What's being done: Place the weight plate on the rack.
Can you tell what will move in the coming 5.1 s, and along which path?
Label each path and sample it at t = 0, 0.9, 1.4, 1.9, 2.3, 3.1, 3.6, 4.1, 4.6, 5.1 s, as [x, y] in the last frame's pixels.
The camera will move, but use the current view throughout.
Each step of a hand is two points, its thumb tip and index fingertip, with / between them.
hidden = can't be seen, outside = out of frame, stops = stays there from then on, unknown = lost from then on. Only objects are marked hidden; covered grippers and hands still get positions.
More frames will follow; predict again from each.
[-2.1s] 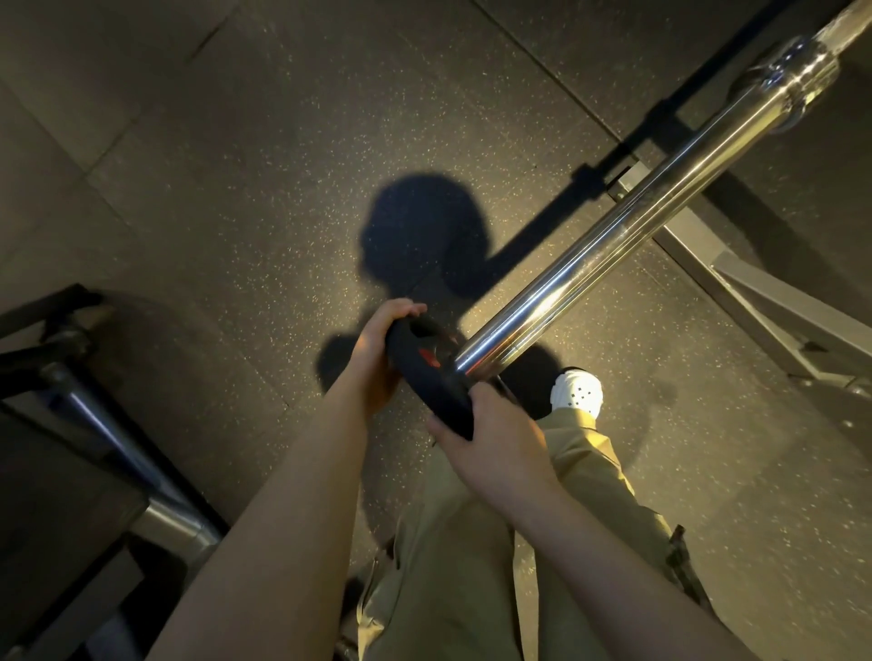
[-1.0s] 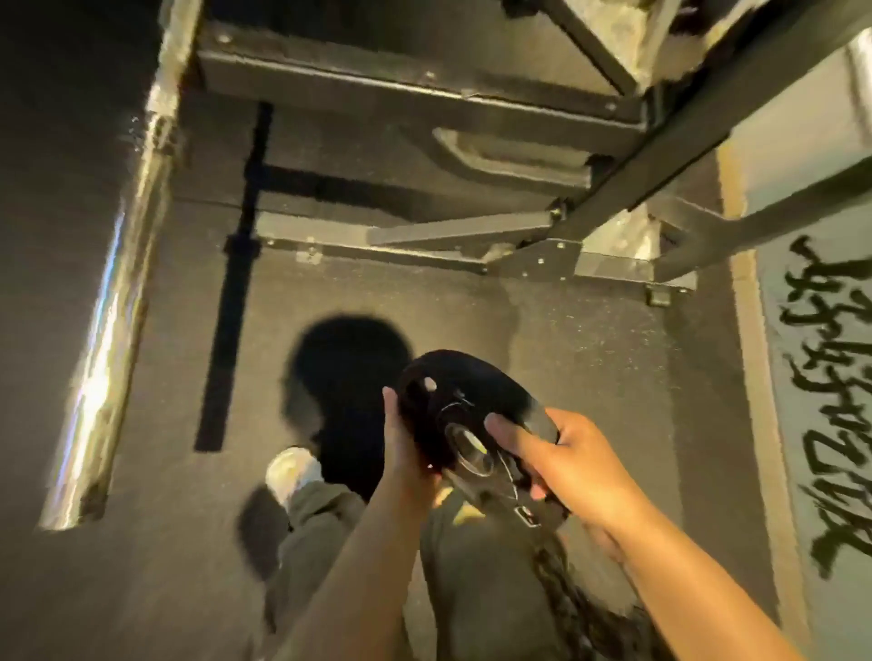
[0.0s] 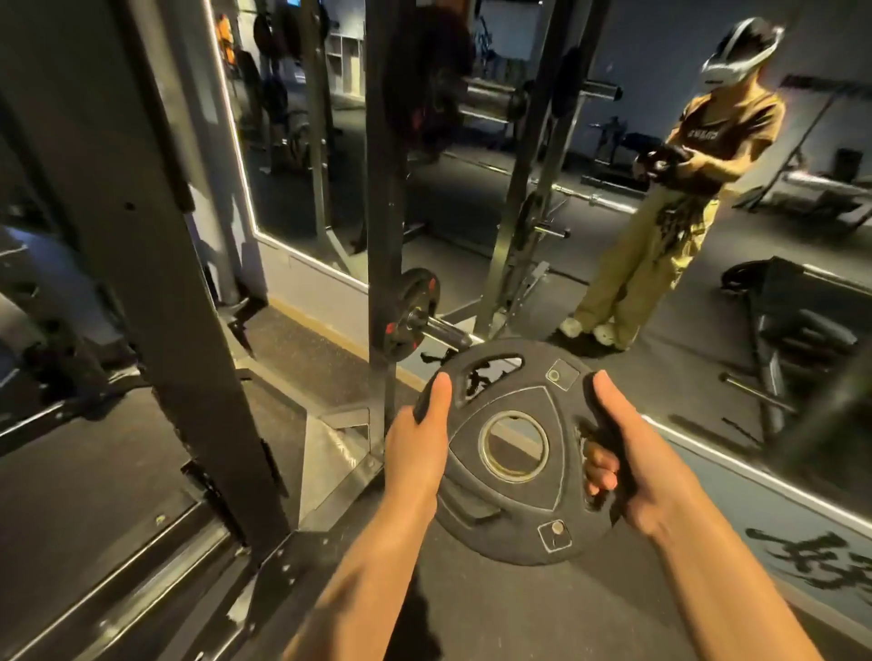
small black weight plate: [515, 447] [527, 180] [522, 99] [517, 99] [517, 98] [508, 94] [496, 99] [492, 97] [496, 88] [482, 93]
left hand: [443, 365]/[433, 398] [481, 117]/[476, 148] [503, 44]/[487, 66] [518, 47]/[490, 58] [535, 43]/[505, 48] [516, 61]/[485, 70] [510, 38]/[483, 40] [502, 38]/[473, 38] [492, 80]/[460, 49] [491, 36]/outside
right hand: [596, 374]/[597, 443] [594, 133]/[575, 163] [568, 56]/[546, 79] [559, 68]/[535, 97] [555, 83]/[530, 113] [545, 56]/[507, 91] [532, 72]/[483, 112] [528, 76]/[489, 94] outside/[499, 21] [518, 50]/[493, 69]

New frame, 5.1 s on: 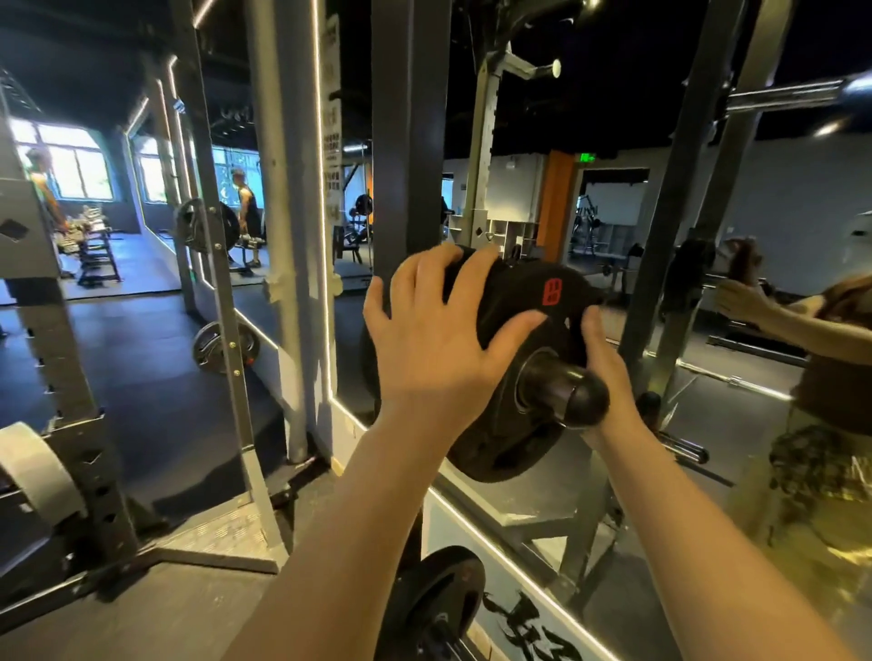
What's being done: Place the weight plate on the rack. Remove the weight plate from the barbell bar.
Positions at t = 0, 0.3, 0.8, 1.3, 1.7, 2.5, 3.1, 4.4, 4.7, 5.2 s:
small black weight plate: [522, 371] [520, 371] [516, 367] [510, 370] [502, 366] [487, 361] [481, 356] [472, 351] [470, 346] [481, 333]
left hand: [525, 305]/[485, 250] [500, 408]/[435, 347] [486, 381]/[434, 327] [511, 393]/[423, 304] [508, 376]/[406, 255] [483, 405]/[390, 296] [481, 401]/[377, 306] [438, 302]/[411, 268] [446, 315]/[412, 274] outside
right hand: [590, 301]/[551, 318] [604, 318]/[559, 327] [550, 291]/[545, 266] [546, 318]/[556, 276] [529, 310]/[544, 273] [487, 286]/[503, 262] [490, 274]/[491, 259] [509, 268]/[503, 278] [513, 290]/[510, 306] outside

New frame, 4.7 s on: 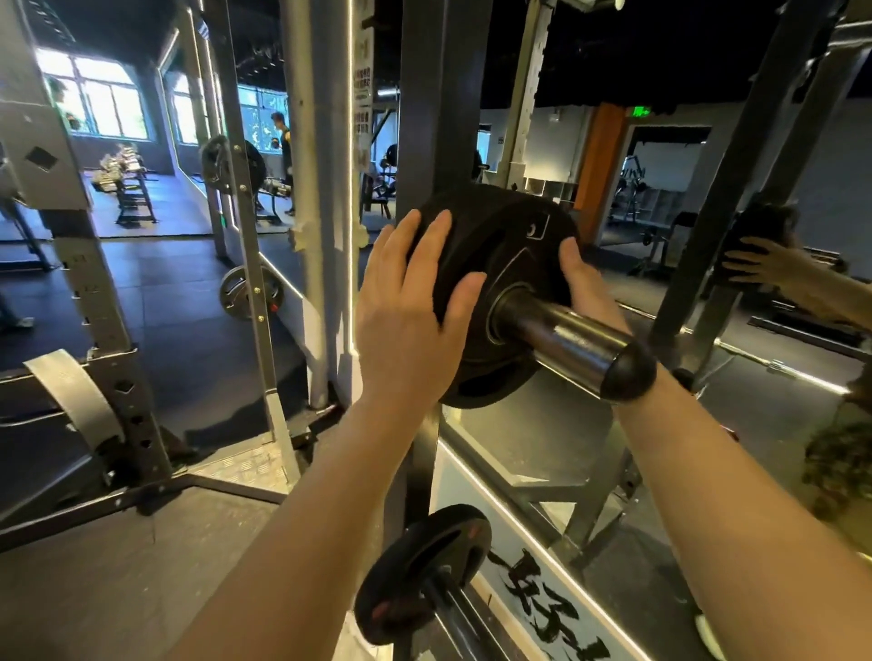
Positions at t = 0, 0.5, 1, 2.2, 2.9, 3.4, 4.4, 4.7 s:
small black weight plate: [496, 305] [510, 291] hidden hidden hidden hidden hidden hidden
left hand: [473, 264]/[437, 216] outside/[337, 644] outside unknown
right hand: [552, 243]/[544, 264] [372, 650]/[383, 656] outside unknown

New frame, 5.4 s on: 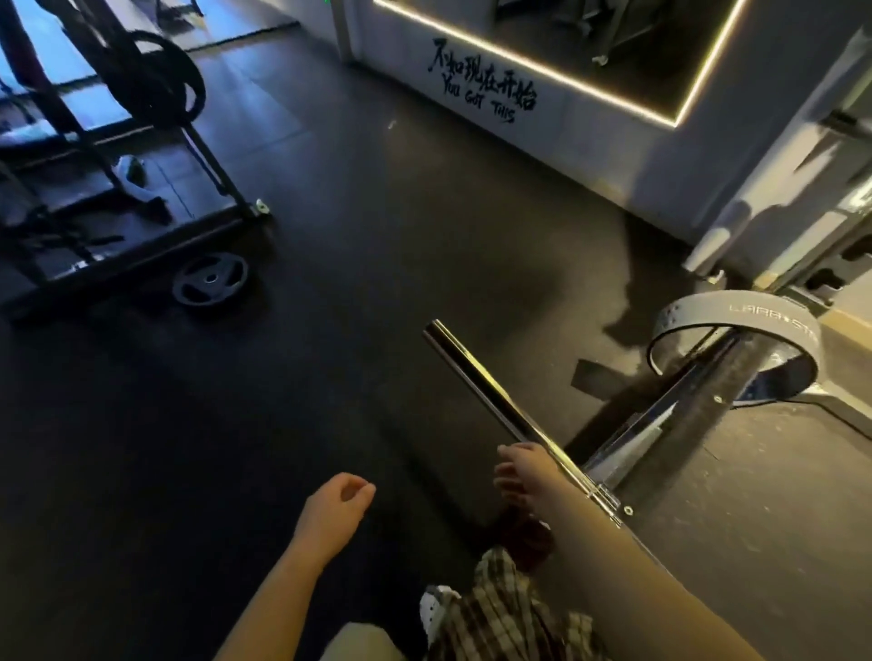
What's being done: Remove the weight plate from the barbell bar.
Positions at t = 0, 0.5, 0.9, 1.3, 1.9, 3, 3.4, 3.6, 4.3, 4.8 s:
left hand: [371, 486]/[373, 488] [322, 280]/[327, 282] [386, 224]/[389, 227] [459, 147]/[462, 150] [627, 65]/[629, 68] [838, 63]/[838, 66] outside outside outside outside
right hand: [499, 449]/[505, 452] [437, 349]/[441, 362] [454, 292]/[451, 301] [529, 203]/[520, 208] [677, 105]/[672, 114] [864, 110]/[855, 116] outside outside outside outside

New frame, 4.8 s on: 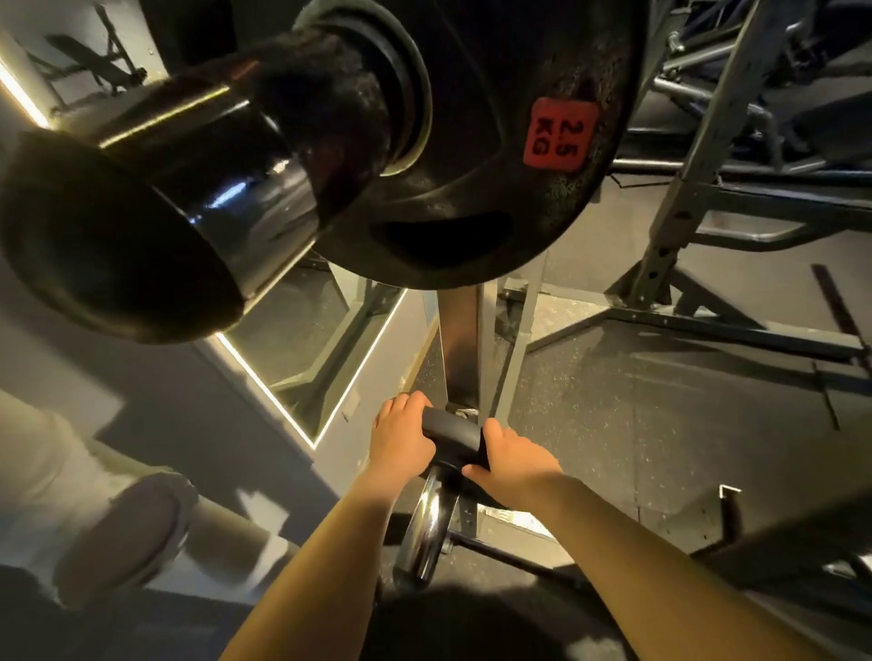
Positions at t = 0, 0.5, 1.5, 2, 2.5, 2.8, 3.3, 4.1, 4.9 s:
small black weight plate: [459, 455] [461, 460] [449, 460] [449, 462] [457, 469] stops
left hand: [420, 435]/[429, 403] [431, 433]/[440, 401] [417, 387]/[409, 417] [398, 418]/[401, 415] [457, 430]/[448, 420] [413, 438]/[409, 410] [453, 456]/[442, 446] [507, 471]/[488, 465] [357, 481]/[358, 453]
right hand: [462, 461]/[479, 436] [486, 467]/[491, 447] [494, 479]/[501, 452] [492, 477]/[497, 457] [505, 522]/[506, 491] [491, 500]/[499, 475] [471, 491]/[481, 459] [510, 529]/[510, 496] [388, 441]/[410, 417]

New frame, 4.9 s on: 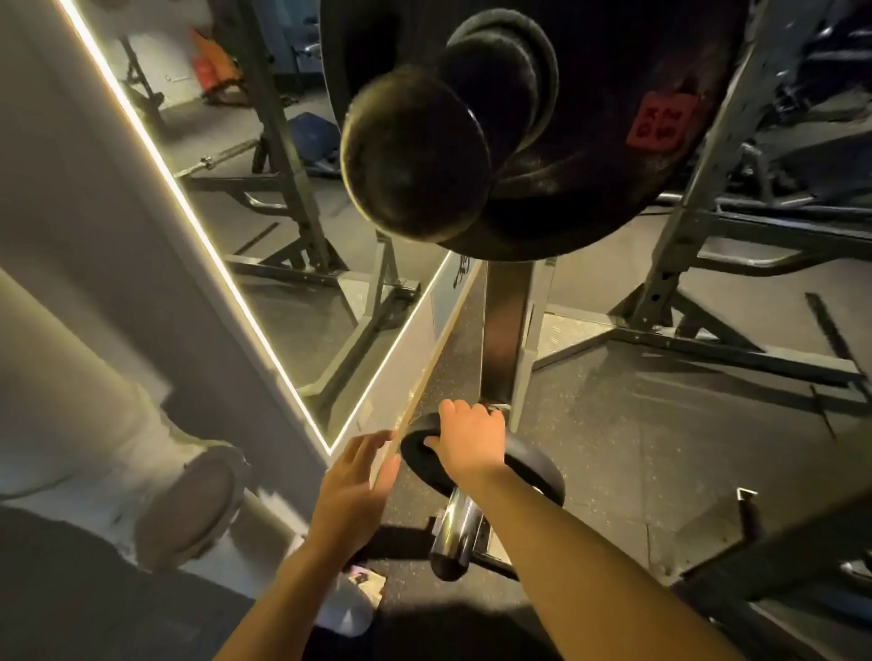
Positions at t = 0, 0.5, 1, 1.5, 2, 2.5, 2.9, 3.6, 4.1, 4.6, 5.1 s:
small black weight plate: [480, 467] [477, 473] [479, 472] [463, 474] [480, 478] [475, 480] stops
left hand: [401, 464]/[401, 438] [441, 425]/[432, 402] [451, 427]/[450, 414] [404, 425]/[406, 440] [437, 430]/[440, 403] [486, 436]/[489, 419] [434, 447]/[432, 433] [540, 463]/[522, 439] [431, 425]/[434, 439] [517, 448]/[481, 440] [449, 421]/[456, 443]
right hand: [425, 431]/[445, 409] [511, 478]/[521, 456] [491, 470]/[504, 429] [482, 465]/[490, 441] [518, 501]/[547, 459] [502, 478]/[512, 454] [536, 533]/[556, 506] [533, 513]/[536, 487] [460, 483]/[477, 448] [514, 505]/[529, 475] [534, 524]/[540, 488]

